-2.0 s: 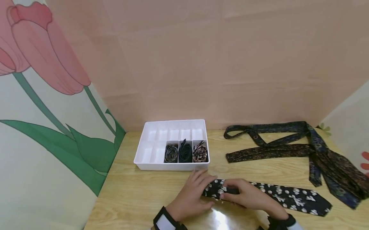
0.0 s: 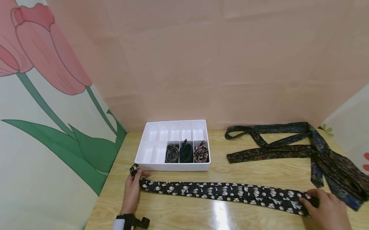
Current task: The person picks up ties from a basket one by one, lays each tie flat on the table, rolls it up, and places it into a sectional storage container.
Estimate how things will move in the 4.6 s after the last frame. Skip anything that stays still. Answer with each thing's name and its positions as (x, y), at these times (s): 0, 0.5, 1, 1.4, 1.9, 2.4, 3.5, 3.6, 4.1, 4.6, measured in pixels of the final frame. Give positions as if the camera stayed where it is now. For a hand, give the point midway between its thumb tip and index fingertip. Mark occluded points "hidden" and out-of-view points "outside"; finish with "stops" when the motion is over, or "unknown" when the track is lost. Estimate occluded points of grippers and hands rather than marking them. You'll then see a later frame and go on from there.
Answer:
black tie with white floral print: (228, 192) (227, 192) (229, 192) (230, 188) (230, 187) (228, 186) (232, 187) (233, 186) (235, 186) (239, 186)
left hand: (151, 169) (134, 173) (137, 174) (143, 173) (144, 175) (143, 174) (153, 177) (156, 177) (163, 177) (173, 179)

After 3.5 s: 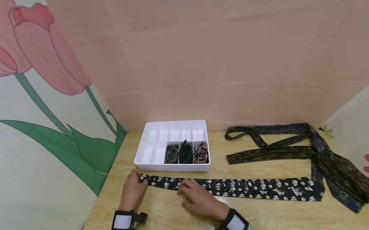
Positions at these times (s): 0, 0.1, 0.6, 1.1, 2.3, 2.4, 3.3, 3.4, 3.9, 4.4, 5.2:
black tie with white floral print: (232, 188) (232, 188) (235, 188) (239, 188) (243, 188) (244, 188) (244, 189) (243, 189) (239, 189) (238, 189) (234, 190)
left hand: (152, 177) (155, 178) (162, 178) (173, 180) (181, 185) (183, 185) (187, 188) (188, 187) (190, 188) (192, 188) (194, 189)
right hand: (189, 199) (189, 199) (190, 199) (178, 184) (186, 188) (186, 185) (191, 188) (191, 187) (194, 189) (196, 189) (199, 190)

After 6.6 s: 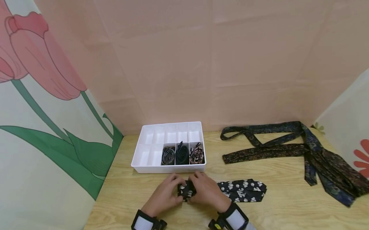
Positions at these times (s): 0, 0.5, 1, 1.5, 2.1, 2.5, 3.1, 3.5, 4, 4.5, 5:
black tie with white floral print: (225, 189) (223, 188) (189, 189) (188, 190) (189, 190) (188, 190) (192, 190) (192, 192) stops
left hand: (193, 191) (196, 190) (197, 190) (195, 190) (197, 190) (197, 189) (201, 191) (201, 191) (201, 193) (201, 194) (202, 184)
right hand: (198, 192) (198, 191) (199, 192) (199, 191) (200, 192) (200, 192) (205, 192) stops

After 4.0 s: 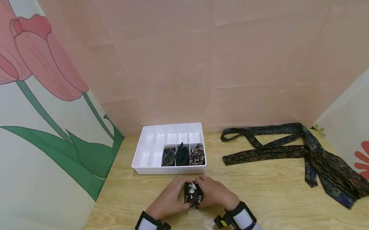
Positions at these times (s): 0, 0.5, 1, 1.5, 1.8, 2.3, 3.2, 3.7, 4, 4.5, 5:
black tie with white floral print: (193, 193) (194, 194) (194, 195) (195, 191) (194, 185) (192, 186) (152, 151) (155, 153) (157, 154) (155, 155) (155, 157)
dark brown patterned tie: (296, 151) (296, 151) (296, 151) (296, 151) (296, 151) (296, 151) (296, 151) (296, 151) (296, 151) (294, 152) (287, 163)
left hand: (201, 194) (201, 195) (203, 185) (204, 193) (203, 185) (203, 186) (163, 150) (165, 153) (165, 155) (164, 154) (206, 181)
right hand: (207, 197) (206, 196) (207, 196) (207, 194) (206, 187) (206, 187) (205, 187) (205, 188) (205, 188) (239, 157) (243, 174)

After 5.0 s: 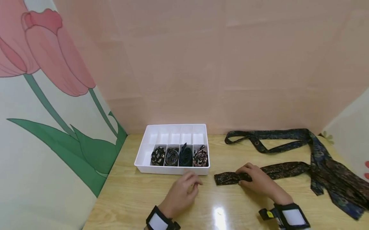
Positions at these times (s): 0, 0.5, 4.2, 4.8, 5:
dark brown patterned tie: (293, 169) (295, 183) (243, 192) (250, 194) (253, 194)
left hand: (209, 184) (214, 199) (153, 180) (158, 179) (163, 179)
right hand: (247, 178) (266, 178) (317, 180) (202, 198) (195, 197)

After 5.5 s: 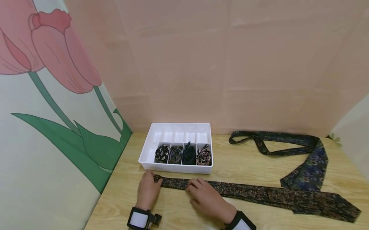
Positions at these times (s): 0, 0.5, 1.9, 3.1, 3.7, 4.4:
left hand: (168, 177) (174, 177) (181, 186) (192, 190) (195, 191) (195, 191)
right hand: (198, 196) (197, 196) (185, 185) (193, 190) (197, 192) (197, 192)

